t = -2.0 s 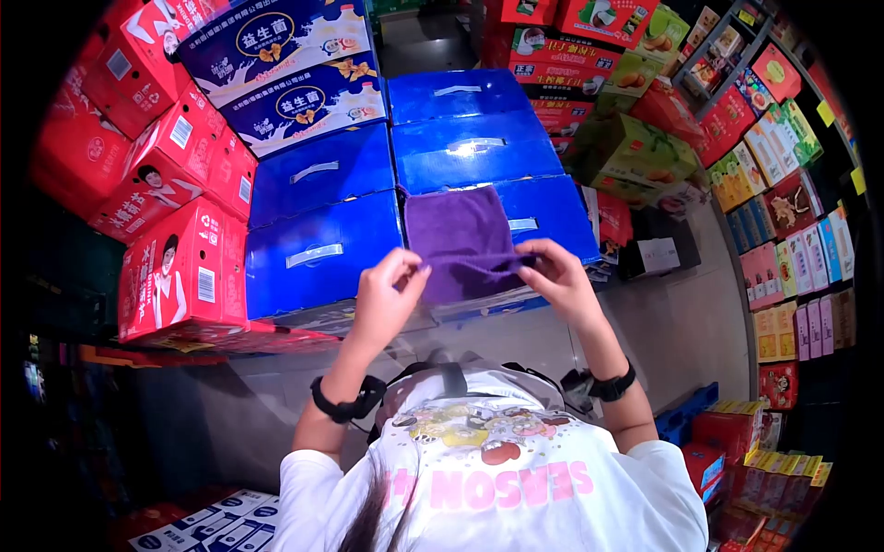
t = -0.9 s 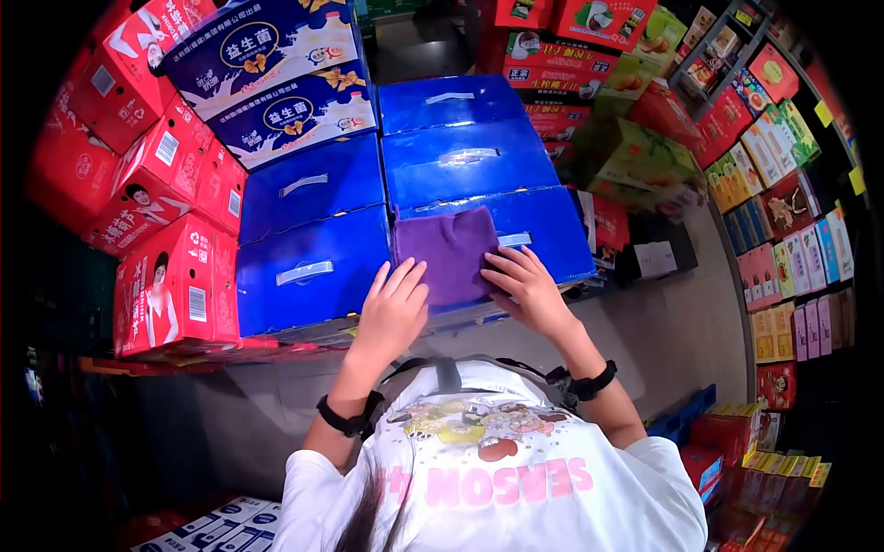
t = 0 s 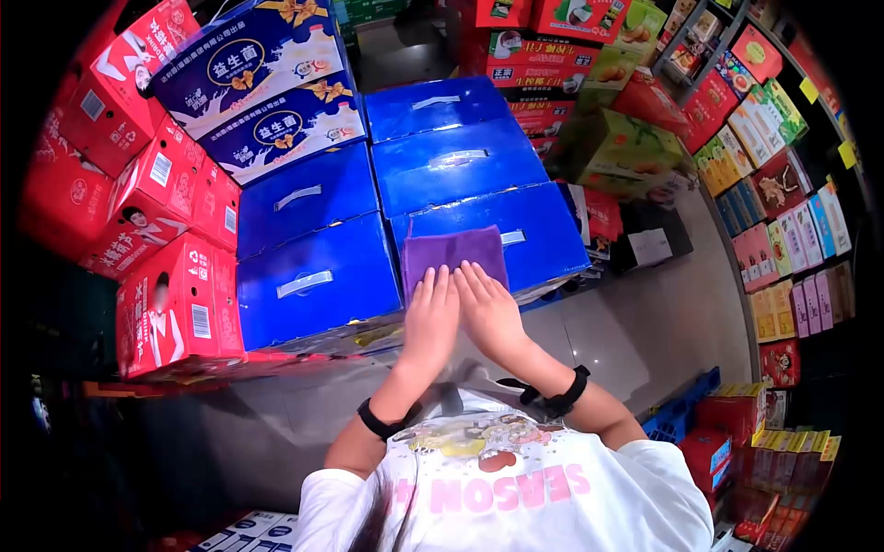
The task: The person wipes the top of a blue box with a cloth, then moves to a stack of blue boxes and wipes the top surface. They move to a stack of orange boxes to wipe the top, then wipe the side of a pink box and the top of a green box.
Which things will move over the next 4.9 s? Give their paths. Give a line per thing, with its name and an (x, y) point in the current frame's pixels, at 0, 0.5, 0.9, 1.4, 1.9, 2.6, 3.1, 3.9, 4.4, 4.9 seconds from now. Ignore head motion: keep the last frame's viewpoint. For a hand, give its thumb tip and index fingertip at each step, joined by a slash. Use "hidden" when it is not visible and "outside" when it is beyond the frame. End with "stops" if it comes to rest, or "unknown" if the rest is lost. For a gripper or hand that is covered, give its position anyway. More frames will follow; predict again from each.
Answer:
purple cloth: (454, 268) (477, 261) (475, 260) (445, 230) (464, 226) (555, 211) (537, 209) (543, 198) (460, 222) (544, 206)
left hand: (444, 302)/(451, 272) (476, 307)/(477, 262) (468, 298)/(472, 261) (449, 258)/(447, 221) (462, 249)/(462, 222) (562, 229)/(558, 203) (527, 235)/(528, 210) (537, 222)/(541, 195) (450, 262)/(453, 227) (540, 231)/(541, 207)
right hand: (469, 300)/(461, 267) (494, 307)/(486, 262) (496, 304)/(483, 257) (474, 257)/(455, 220) (485, 257)/(473, 216) (580, 236)/(569, 202) (544, 238)/(530, 203) (556, 225)/(547, 189) (467, 260)/(457, 217) (553, 239)/(551, 203)

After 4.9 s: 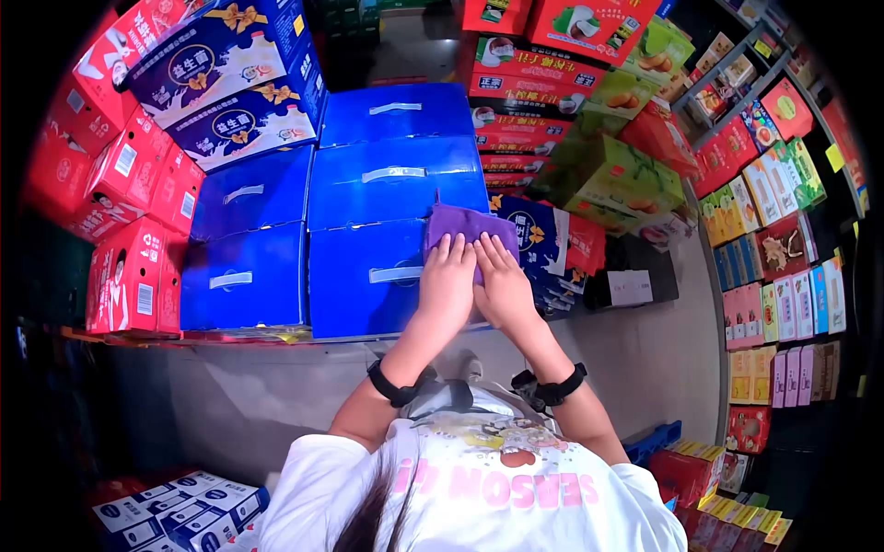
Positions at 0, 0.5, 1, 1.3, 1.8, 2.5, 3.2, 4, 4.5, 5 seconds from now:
purple cloth: (471, 241) (346, 263) (465, 247) (477, 290) (471, 228) (464, 281) (355, 305) (413, 297) (409, 286) (412, 305)
left hand: (459, 268)/(468, 242) (330, 299)/(334, 270) (448, 274)/(459, 245) (459, 325)/(473, 294) (451, 254)/(467, 220) (442, 320)/(458, 283) (348, 355)/(351, 311) (403, 338)/(405, 296) (390, 324)/(400, 284) (399, 342)/(404, 309)
right hand: (474, 280)/(480, 238) (351, 299)/(344, 257) (473, 285)/(472, 242) (490, 341)/(486, 290) (471, 265)/(478, 217) (466, 331)/(468, 275) (373, 340)/(356, 301) (427, 337)/(414, 287) (420, 324)/(409, 273) (422, 347)/(414, 298)

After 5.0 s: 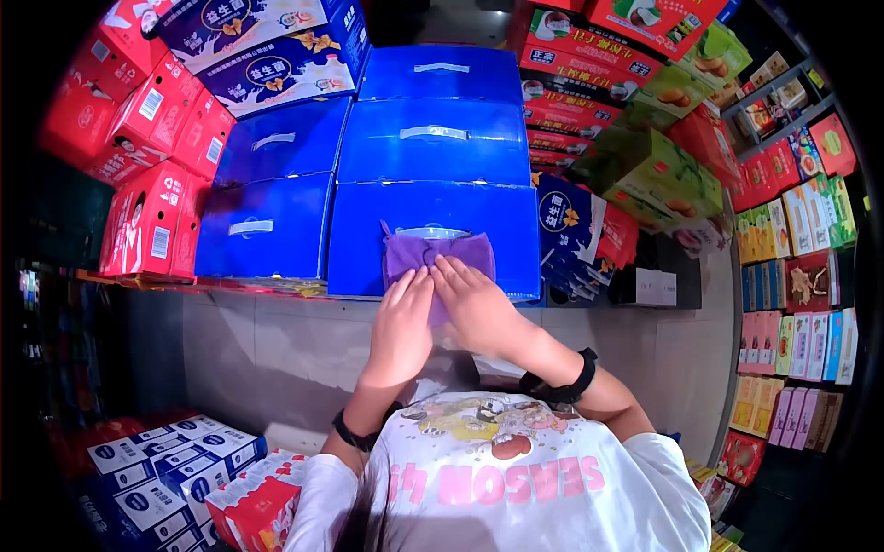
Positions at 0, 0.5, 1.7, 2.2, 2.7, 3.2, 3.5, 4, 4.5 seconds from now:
purple cloth: (438, 272) (432, 253) (375, 271) (506, 270) (530, 279) (537, 260) (560, 254) (530, 265) (508, 280)
left hand: (418, 310)/(429, 275) (413, 286)/(425, 255) (360, 311)/(364, 281) (487, 304)/(504, 277) (532, 319)/(557, 301) (548, 297)/(562, 287) (573, 291)/(585, 281) (531, 295)/(535, 276) (512, 305)/(516, 291)
right hand: (442, 317)/(440, 265) (437, 294)/(436, 243) (387, 308)/(369, 270) (499, 325)/(517, 272) (528, 332)/(538, 297) (539, 302)/(523, 295) (553, 301)/(531, 299) (527, 301)/(520, 276) (500, 304)/(507, 280)

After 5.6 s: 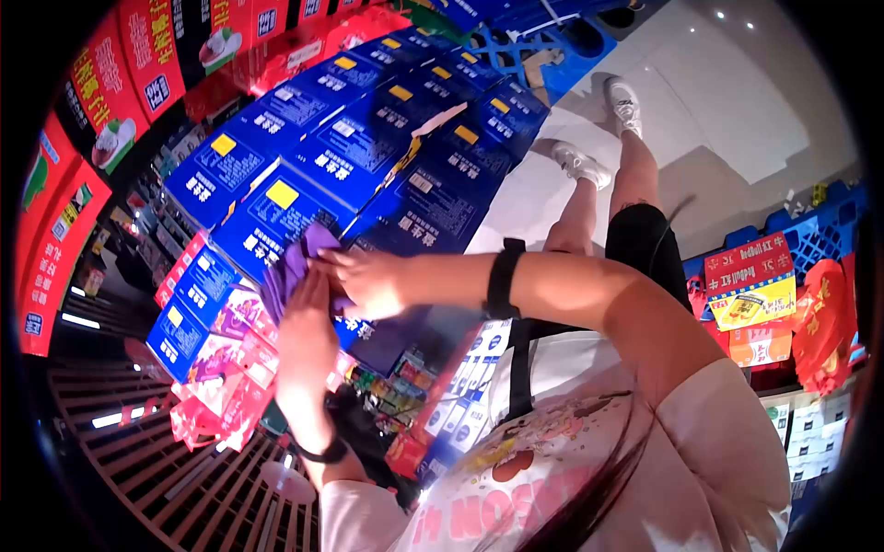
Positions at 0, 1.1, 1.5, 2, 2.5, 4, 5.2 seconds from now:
purple cloth: (303, 272) (375, 293) (438, 261) (746, 277) hidden hidden hidden
left hand: (320, 309)/(322, 264) (415, 312)/(400, 278) (456, 284)/(451, 254) (711, 305)/(719, 290) unknown
right hand: (342, 311)/(326, 277) (423, 332)/(392, 304) (470, 279)/(471, 260) (760, 282)/(750, 250) unknown

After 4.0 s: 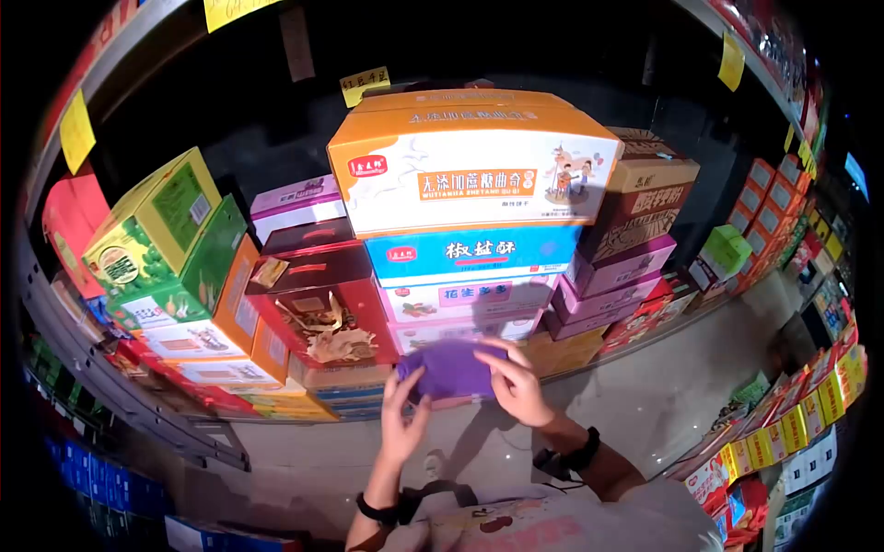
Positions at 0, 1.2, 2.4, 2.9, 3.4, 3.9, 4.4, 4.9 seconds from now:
purple cloth: (452, 370) (414, 205) (485, 206) (513, 181) (548, 173) (556, 178) (412, 217) (542, 220)
left hand: (425, 393)/(421, 364) (406, 212)/(412, 188) (487, 226)/(488, 199) (510, 202)/(518, 173) (549, 190)/(556, 165) (554, 194)/(562, 169) (423, 232)/(401, 207) (545, 237)/(555, 212)
right hand: (496, 366)/(479, 352) (447, 219)/(445, 186) (490, 222)/(502, 193) (520, 196)/(533, 165) (550, 189)/(569, 161) (558, 192)/(577, 160) (421, 235)/(417, 204) (550, 227)/(572, 201)

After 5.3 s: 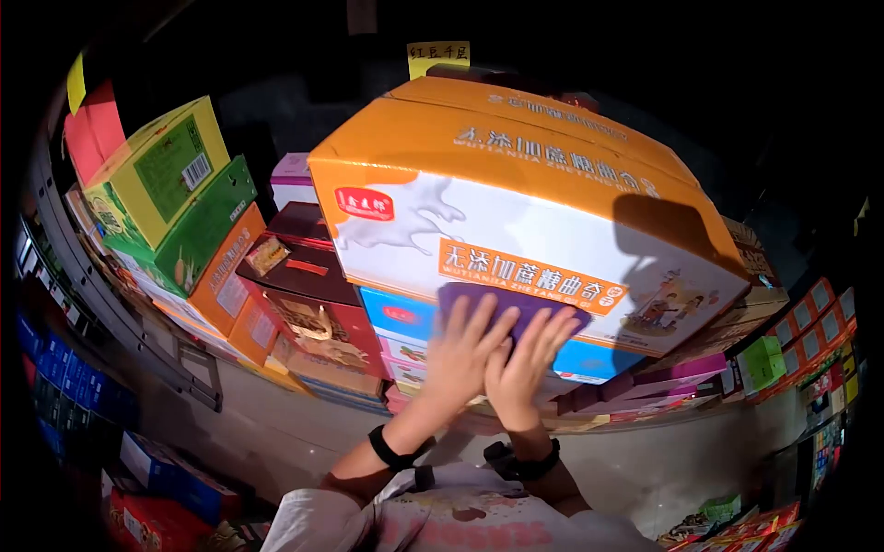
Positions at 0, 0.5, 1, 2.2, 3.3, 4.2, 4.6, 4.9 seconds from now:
purple cloth: (506, 316) (444, 299) (561, 330) (562, 318) (582, 292) (573, 274) (591, 318) (448, 309)
left hand: (500, 339)/(509, 303) (458, 329)/(448, 286) (554, 357)/(583, 326) (556, 342)/(590, 311) (583, 317)/(611, 284) (571, 306)/(581, 262) (580, 340)/(608, 308) (458, 330)/(455, 294)
right hand: (503, 337)/(543, 303) (449, 331)/(468, 290) (558, 351)/(611, 327) (561, 337)/(613, 309) (597, 317)/(642, 281) (573, 293)/(601, 257) (591, 328)/(633, 305) (442, 322)/(455, 291)

